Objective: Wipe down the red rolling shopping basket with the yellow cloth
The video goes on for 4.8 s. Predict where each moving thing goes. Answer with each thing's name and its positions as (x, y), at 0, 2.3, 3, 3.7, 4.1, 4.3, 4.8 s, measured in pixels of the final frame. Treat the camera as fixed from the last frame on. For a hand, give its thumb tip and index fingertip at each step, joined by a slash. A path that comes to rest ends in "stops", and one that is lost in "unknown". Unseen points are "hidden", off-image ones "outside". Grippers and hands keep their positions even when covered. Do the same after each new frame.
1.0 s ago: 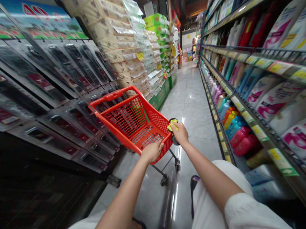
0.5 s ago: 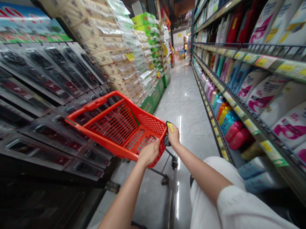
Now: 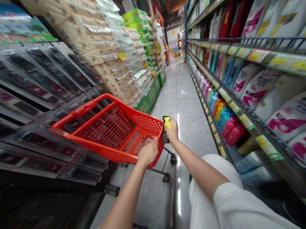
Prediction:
red rolling shopping basket: (120, 132) (120, 134) (116, 135) (112, 139) (114, 140) (113, 140) (113, 138)
yellow and gray cloth: (167, 126) (168, 139) (166, 134) (165, 136) (165, 121) (162, 125) (166, 137)
left hand: (157, 137)/(158, 147) (163, 134)/(164, 140) (152, 138)/(146, 147) (155, 135)/(150, 143) (156, 143)/(151, 150) (156, 140)/(151, 148) (154, 137)/(150, 144)
right hand: (166, 126)/(169, 118) (167, 134)/(167, 133) (165, 134)/(166, 130) (163, 137)/(164, 132) (163, 120)/(162, 118) (161, 127)/(160, 125) (164, 132)/(163, 129)

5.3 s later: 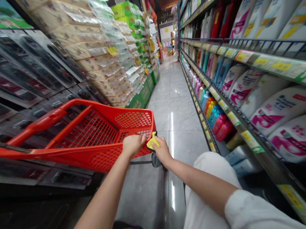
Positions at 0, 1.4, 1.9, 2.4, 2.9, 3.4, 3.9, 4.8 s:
red rolling shopping basket: (98, 138) (95, 140) (101, 142) (97, 147) (91, 155) (93, 158) (90, 159) (88, 161)
yellow and gray cloth: (153, 146) (156, 134) (163, 137) (154, 136) (141, 135) (163, 121) (142, 139) (133, 137)
left hand: (146, 135)/(141, 143) (146, 136)/(141, 143) (131, 139)/(129, 141) (127, 139)/(122, 145) (126, 139)/(122, 149) (127, 140)/(123, 150) stops
right hand: (153, 143)/(152, 138) (157, 135)/(155, 130) (162, 135)/(163, 132) unknown

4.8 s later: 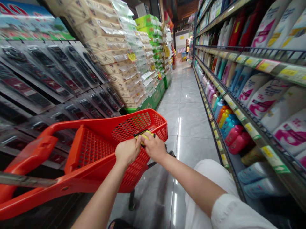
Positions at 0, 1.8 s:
red rolling shopping basket: (106, 153) (105, 161)
yellow and gray cloth: (145, 137) (155, 154)
left hand: (141, 137)/(137, 146) (132, 143)/(128, 157)
right hand: (148, 143)/(141, 136) (153, 152)/(154, 146)

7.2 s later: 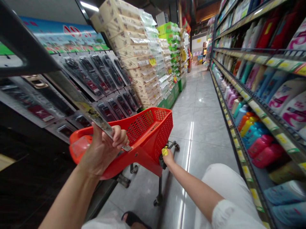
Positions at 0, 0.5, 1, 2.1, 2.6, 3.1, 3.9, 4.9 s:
red rolling shopping basket: (136, 141) (137, 142) (136, 143) (124, 152) (115, 158) (111, 160) (105, 164) (121, 151)
yellow and gray cloth: hidden (164, 161) (154, 162) (134, 150) (161, 131) (159, 138) (139, 167) (149, 181)
left hand: (97, 121)/(114, 144) (94, 120)/(114, 144) (93, 123)/(111, 145) (76, 130)/(100, 152) (47, 145)/(84, 165) (56, 143)/(88, 156) (58, 143)/(89, 157) (71, 130)/(93, 149)

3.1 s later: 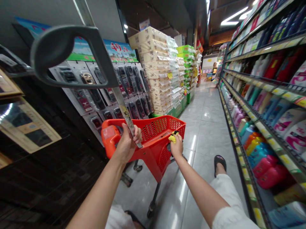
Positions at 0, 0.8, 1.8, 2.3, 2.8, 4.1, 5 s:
red rolling shopping basket: (152, 141) (148, 143) (155, 138) (155, 138) (153, 138) (148, 151) (144, 153)
yellow and gray cloth: (172, 139) (155, 160) (158, 177) (156, 166) (154, 153) (117, 112) (42, 63)
left hand: (127, 122)/(136, 136) (126, 122)/(136, 137) (130, 116)/(138, 132) (131, 116)/(139, 132) (131, 117)/(140, 132) (123, 123)/(143, 120) (126, 124)/(147, 124)
right hand: (173, 141)/(173, 135) (154, 164)/(154, 151) (156, 175)/(159, 167) unknown

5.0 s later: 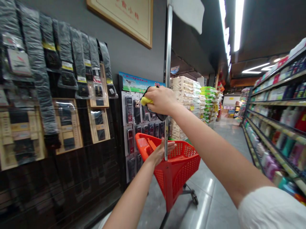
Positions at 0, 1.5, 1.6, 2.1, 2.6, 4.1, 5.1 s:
red rolling shopping basket: (171, 165) hidden (172, 161) (173, 160) (175, 159) (175, 153) (170, 157)
yellow and gray cloth: (147, 101) (168, 152) (172, 165) (176, 167) (179, 170) (188, 169) (194, 163)
right hand: (145, 100)/(148, 101) (168, 155)/(164, 151) (174, 165)/(169, 160) (176, 168)/(171, 157) (178, 170)/(177, 158) (186, 169)/(187, 158) (194, 162)/(186, 157)

